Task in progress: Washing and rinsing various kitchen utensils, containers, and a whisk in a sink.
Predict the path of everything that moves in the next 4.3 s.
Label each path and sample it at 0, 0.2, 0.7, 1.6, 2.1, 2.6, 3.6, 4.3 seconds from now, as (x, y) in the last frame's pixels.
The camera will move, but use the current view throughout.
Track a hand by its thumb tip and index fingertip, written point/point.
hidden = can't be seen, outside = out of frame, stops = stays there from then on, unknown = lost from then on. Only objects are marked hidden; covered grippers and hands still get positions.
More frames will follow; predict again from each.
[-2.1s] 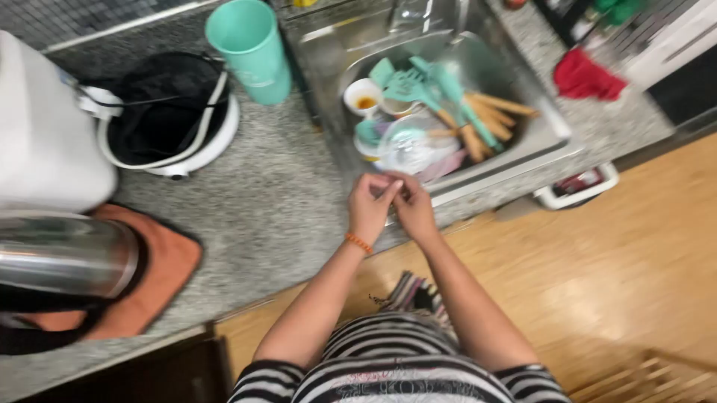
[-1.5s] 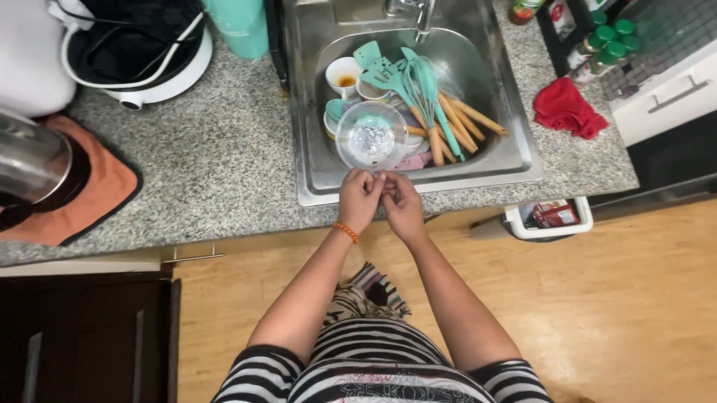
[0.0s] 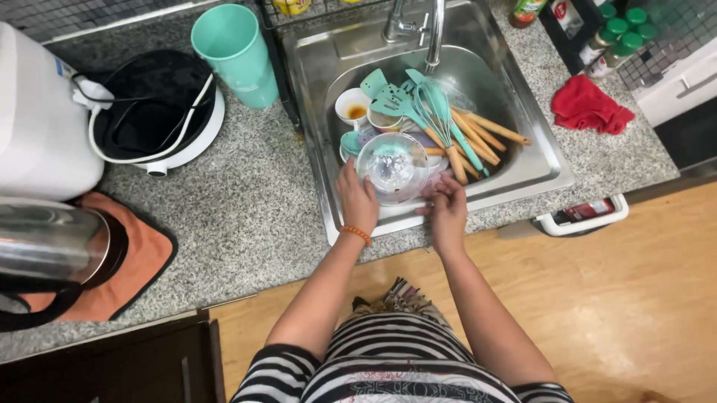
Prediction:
clear plastic container: (392, 166) (396, 166) (396, 151) (472, 70) (456, 80) stops
left hand: (367, 178)/(351, 157) (367, 174)/(362, 160) (360, 150)/(362, 154) (421, 130)/(414, 119) (427, 127)/(422, 129) (386, 133)/(384, 134) (322, 108)/(324, 108) (328, 61)/(325, 85)
right hand: (436, 193)/(443, 178) (431, 189)/(437, 172) (432, 152)/(431, 145) (519, 72)/(503, 78) (462, 110)/(451, 115) (402, 138)/(395, 135) (349, 102)/(343, 90) (340, 54)/(332, 40)

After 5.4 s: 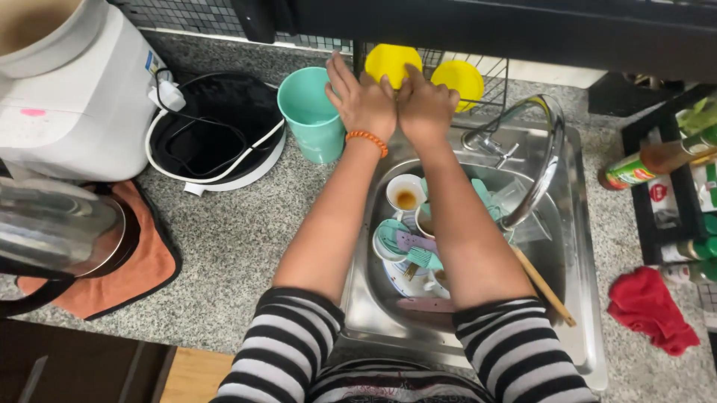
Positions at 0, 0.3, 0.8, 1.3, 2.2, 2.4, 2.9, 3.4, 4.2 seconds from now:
yellow tub lid: (393, 63) (399, 58) (409, 47) (399, 113) (424, 271) (430, 275) (442, 282) (491, 286) (512, 304)
round dish soap tub: (393, 74) (399, 70) (410, 61) (398, 123) (416, 275) (421, 279) (435, 284) (451, 279) (464, 281)
left hand: (385, 78)/(361, 77) (391, 73)/(371, 75) (393, 67)/(384, 68) (386, 134)/(370, 138) (402, 250)/(431, 257) (409, 255)/(435, 257) (427, 258)/(441, 255) (429, 255)/(453, 263) (447, 259)/(457, 257)
right hand: (405, 83)/(409, 67) (406, 82)/(412, 66) (426, 82)/(431, 51) (411, 167)/(420, 131) (406, 283)/(420, 252) (416, 284)/(426, 257) (443, 290)/(442, 257) (500, 286)/(483, 255) (548, 306)/(523, 277)

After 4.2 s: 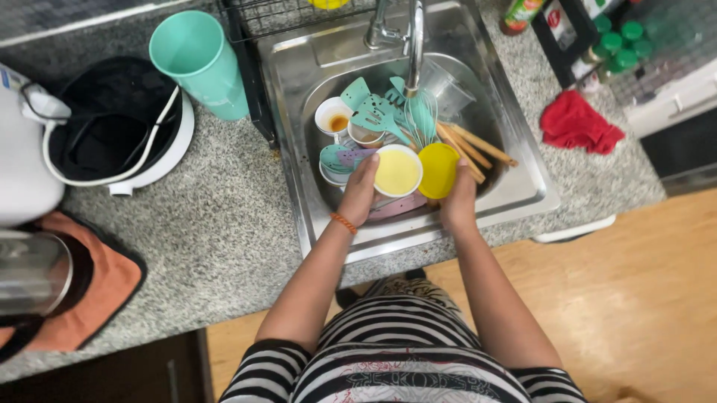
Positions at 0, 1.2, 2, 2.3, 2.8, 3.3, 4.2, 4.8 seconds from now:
yellow tub lid: (438, 170) (575, 130) (591, 112) stops
round dish soap tub: (397, 171) (576, 113) (597, 95) (600, 91) (619, 91) stops
round yellow sponge: (397, 171) (578, 110) (599, 92) (602, 89) (621, 89) stops
red cloth: (579, 124) (605, 111) (618, 149) (628, 144) (652, 143) stops
left hand: (374, 158)/(386, 155) (535, 104)/(538, 109) (563, 90)/(550, 86) (558, 95)/(546, 81) (525, 128)/(519, 129) (439, 170)/(439, 154) (419, 168)/(425, 181) (411, 92)/(410, 85)
right hand: (466, 158)/(443, 146) (584, 129)/(595, 101) (601, 164)/(597, 151) (606, 125)/(611, 122) (518, 153)/(530, 152) (460, 178)/(460, 172) (450, 100)/(449, 85) (427, 64)/(427, 40)

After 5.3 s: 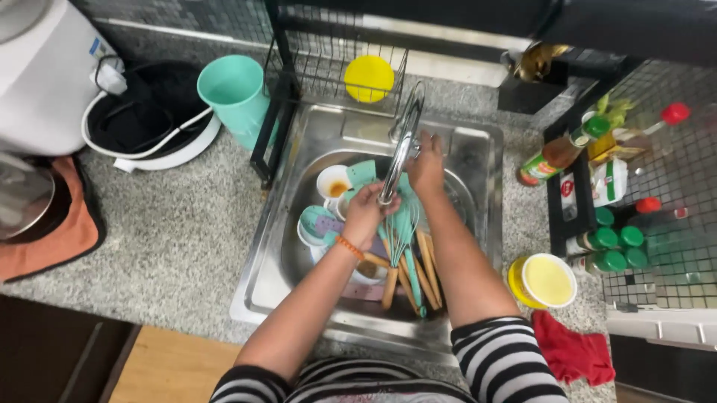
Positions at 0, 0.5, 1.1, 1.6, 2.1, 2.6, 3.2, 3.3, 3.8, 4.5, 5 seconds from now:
left hand: (381, 189)/(387, 187) (387, 194)/(392, 191) (385, 198)/(393, 197) (384, 201)/(392, 199) (383, 201)/(391, 199) (383, 202)/(391, 200) (386, 205)/(391, 200) (386, 205)/(391, 200) (387, 206)/(392, 202) (383, 205)/(387, 202) (381, 207)/(388, 207)
right hand: (413, 159)/(423, 128) (421, 154)/(422, 136) (426, 151)/(423, 147) (427, 154)/(421, 146) (426, 152)/(422, 147) (424, 154)/(421, 144) (424, 158)/(422, 144) (425, 154)/(424, 139) stops

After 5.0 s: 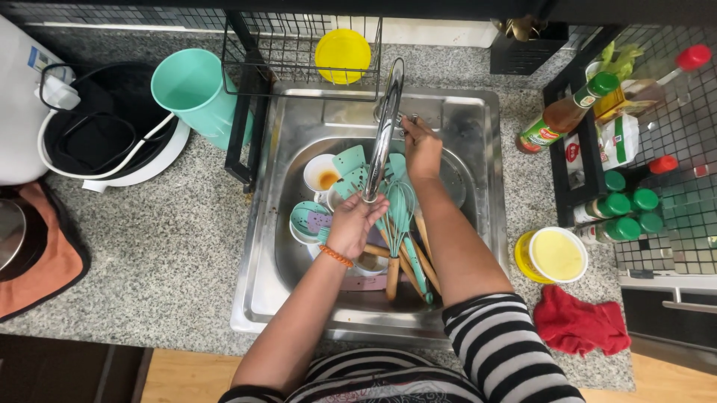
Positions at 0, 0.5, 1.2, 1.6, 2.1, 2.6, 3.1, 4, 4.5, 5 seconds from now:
chrome faucet handle: (408, 122) (408, 122) (407, 121) (407, 121) (407, 121) (407, 120) (408, 121) (392, 145) stops
left hand: (369, 196)/(377, 194) (369, 197)/(376, 195) (368, 198)/(375, 195) (369, 200)/(375, 193) (369, 200)/(376, 195) (371, 200)/(376, 196) (370, 201)/(375, 198) (364, 208)/(371, 206) (361, 214)/(367, 210) (365, 217)/(368, 219)
right hand: (409, 132)/(404, 116) (409, 134)/(404, 115) (409, 133)/(404, 114) (409, 134)/(405, 115) (410, 134)/(405, 115) (410, 133)/(406, 115) (410, 132)/(407, 115) (370, 200)/(369, 195) (372, 216)/(371, 210) (370, 226)/(373, 216)

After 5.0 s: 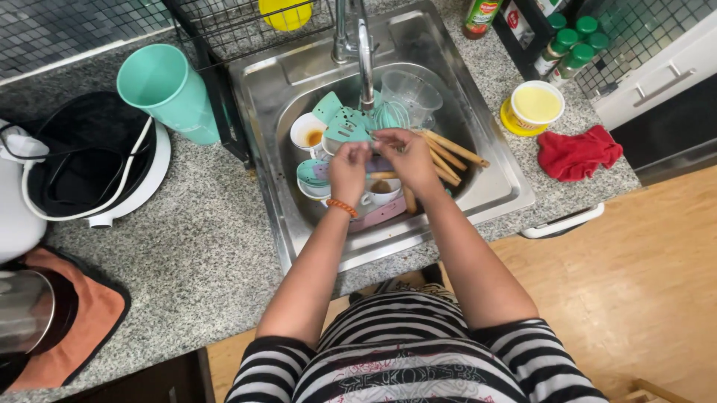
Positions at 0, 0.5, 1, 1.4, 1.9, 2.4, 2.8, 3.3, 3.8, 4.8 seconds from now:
round dish soap tub: (536, 105) (536, 105) (507, 114) (509, 114) (509, 115) (511, 109) (509, 111) (518, 112) stops
round yellow sponge: (538, 103) (497, 105) (491, 124) (495, 119) (497, 117) (517, 90) (494, 118) (510, 100) (487, 110) hidden
teal whisk with wooden handle: (399, 152) (399, 152) (399, 152) (399, 152) (399, 152) (399, 152) (399, 152) (399, 152) (399, 152) (375, 155)
left hand: (365, 146)/(368, 147) (442, 148)/(440, 126) (513, 144)/(490, 100) (522, 138)/(483, 99) (514, 141)/(488, 99) (516, 141)/(491, 99) (500, 135)/(491, 108) (523, 119)/(504, 101) (492, 113)/(478, 121) (377, 176)/(371, 172)
right hand: (376, 144)/(374, 136) (493, 107)/(493, 91) (490, 127)/(485, 113) (500, 123)/(494, 110) (501, 122)/(498, 107) (519, 90)/(519, 72) (499, 123)/(494, 108) (511, 99)/(509, 85) (508, 113)/(512, 111) (398, 159)/(396, 176)

